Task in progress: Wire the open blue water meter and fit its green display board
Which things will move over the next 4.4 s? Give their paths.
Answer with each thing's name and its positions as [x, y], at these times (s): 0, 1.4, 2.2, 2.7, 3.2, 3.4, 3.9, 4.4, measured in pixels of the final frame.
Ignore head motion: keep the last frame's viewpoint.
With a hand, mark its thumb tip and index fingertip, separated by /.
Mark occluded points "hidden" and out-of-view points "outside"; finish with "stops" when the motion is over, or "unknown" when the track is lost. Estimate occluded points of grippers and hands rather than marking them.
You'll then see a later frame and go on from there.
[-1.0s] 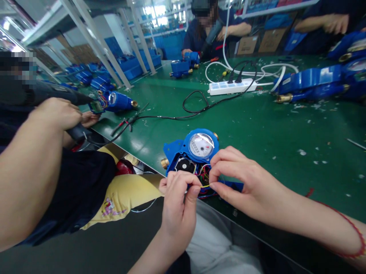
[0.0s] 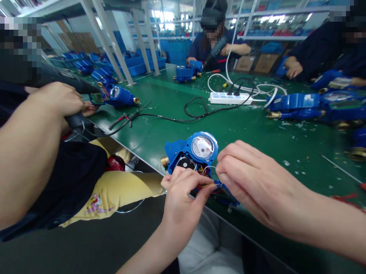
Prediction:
bunch of thin colored wires: [209, 177] [214, 181] [212, 182] [213, 183] [215, 180] [214, 180] [212, 183] [222, 176]
right hand: [219, 181]/[218, 192] [221, 186]/[218, 191] [224, 190]/[218, 196] [224, 185]/[222, 191] [222, 186]/[220, 190] [222, 188]/[220, 192] [220, 195]/[223, 174] [233, 173]/[227, 169]

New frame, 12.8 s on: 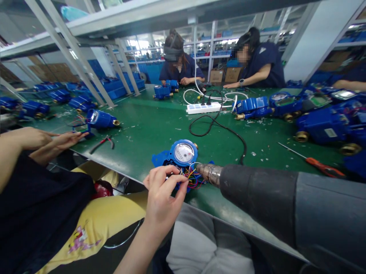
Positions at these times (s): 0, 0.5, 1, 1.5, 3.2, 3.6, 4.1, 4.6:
left hand: [183, 178]/[187, 180] [179, 177]/[183, 178] [167, 192]/[171, 188] [191, 180]/[194, 178] unknown

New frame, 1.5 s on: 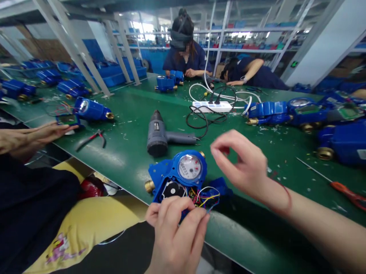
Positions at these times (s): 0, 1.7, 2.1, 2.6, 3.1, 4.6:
bunch of thin colored wires: [205, 199] [205, 199] [204, 204] [206, 206] [207, 207] [201, 207]
right hand: [207, 148]/[204, 150] [251, 217]/[248, 216] [221, 219]/[214, 219] [225, 214]/[222, 218] [230, 223]/[221, 225] [224, 224]/[218, 221]

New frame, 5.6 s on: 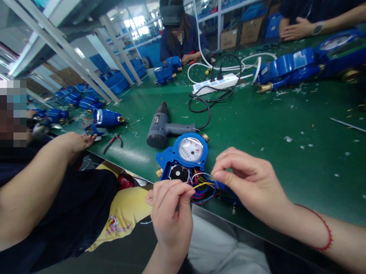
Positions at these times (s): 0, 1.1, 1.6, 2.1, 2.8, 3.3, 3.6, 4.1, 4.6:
left hand: [191, 186]/[193, 192] [195, 189]/[197, 193] [198, 189]/[201, 193] [196, 187]/[201, 193] [188, 189]/[193, 190] [198, 186]/[203, 197] [177, 185]/[181, 191] [196, 192]/[204, 202] [194, 191]/[198, 202]
right hand: [214, 170]/[216, 180] [218, 171]/[222, 184] [206, 183]/[206, 194] [203, 189]/[206, 200] [212, 188]/[212, 193] [215, 193]/[210, 197] [212, 194]/[211, 195] [212, 195]/[208, 196] [215, 190]/[210, 196]

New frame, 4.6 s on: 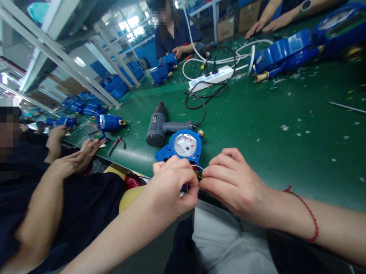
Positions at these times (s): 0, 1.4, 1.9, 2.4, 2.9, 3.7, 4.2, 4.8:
left hand: [189, 184]/[192, 193] [182, 197]/[182, 215] [192, 181]/[195, 190] [191, 182]/[194, 193] [191, 181]/[194, 192] [181, 181]/[187, 191] [189, 180]/[193, 187] [182, 177]/[184, 183]
right hand: [204, 181]/[203, 187] [203, 180]/[203, 185] [201, 183]/[203, 186] [201, 182]/[202, 187] [200, 181]/[201, 186] [201, 179]/[203, 185] [209, 176]/[211, 185] [212, 170]/[202, 165]

